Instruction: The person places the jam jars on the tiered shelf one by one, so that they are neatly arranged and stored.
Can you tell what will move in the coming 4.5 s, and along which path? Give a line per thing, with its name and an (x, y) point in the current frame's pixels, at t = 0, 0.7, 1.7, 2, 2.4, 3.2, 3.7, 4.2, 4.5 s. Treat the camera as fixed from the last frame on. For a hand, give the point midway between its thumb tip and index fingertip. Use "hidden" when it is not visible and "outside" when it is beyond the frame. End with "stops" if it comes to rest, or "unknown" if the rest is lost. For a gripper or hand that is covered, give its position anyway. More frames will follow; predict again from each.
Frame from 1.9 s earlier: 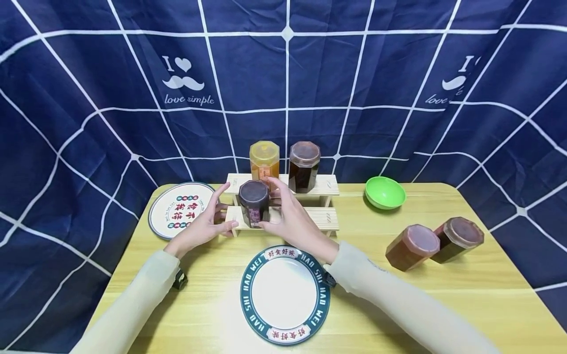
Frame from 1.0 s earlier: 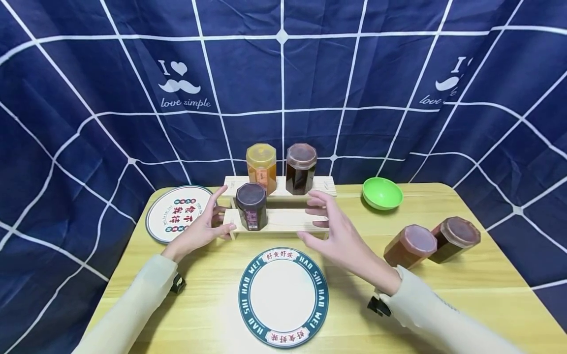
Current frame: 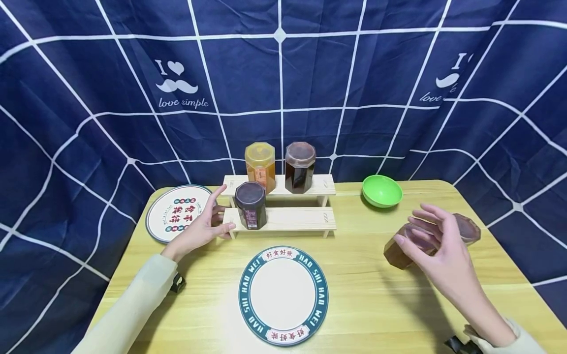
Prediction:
red jam jar with pale lid: (408, 246) (408, 246) (411, 247) (411, 245) (409, 247) (393, 246) (377, 241) (356, 227) (346, 220)
right hand: (419, 224) (438, 242) (425, 242) (424, 241) (422, 241) (404, 241) (387, 233) (364, 221) (354, 214)

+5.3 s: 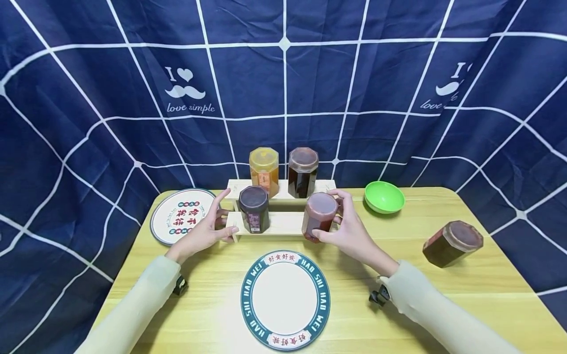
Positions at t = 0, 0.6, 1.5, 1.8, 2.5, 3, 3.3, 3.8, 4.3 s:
red jam jar with pale lid: (319, 216) (302, 214) (292, 210) (289, 210) stops
right hand: (330, 213) (312, 210) (302, 205) (300, 205) (304, 207) (327, 210) (351, 210) (400, 210) (450, 217)

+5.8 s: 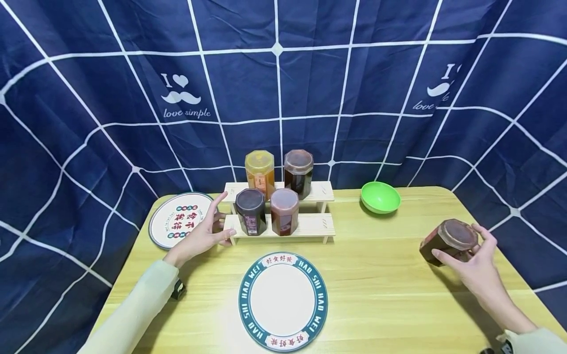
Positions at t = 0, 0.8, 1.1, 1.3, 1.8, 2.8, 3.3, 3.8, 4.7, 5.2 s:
dark brown jam jar with pink label: (448, 243) (447, 243) (448, 243) (448, 243) (438, 243) (410, 229) (388, 220) (360, 214) (324, 210) (320, 209)
right hand: (467, 240) (464, 238) (463, 239) (464, 239) (453, 238) (422, 224) (398, 216) (369, 209) (333, 205) (331, 204)

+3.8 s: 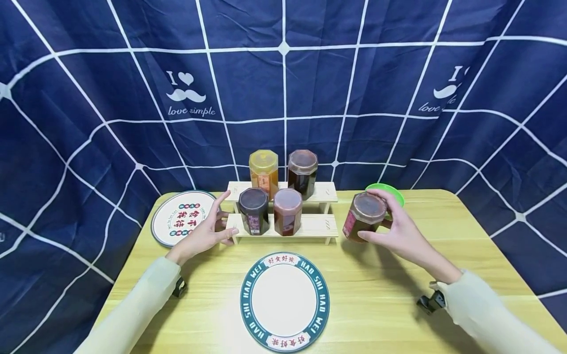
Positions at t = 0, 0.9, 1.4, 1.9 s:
dark brown jam jar with pink label: (364, 217) (328, 212) (324, 211) hidden
right hand: (373, 212) (336, 207) (335, 206) unknown

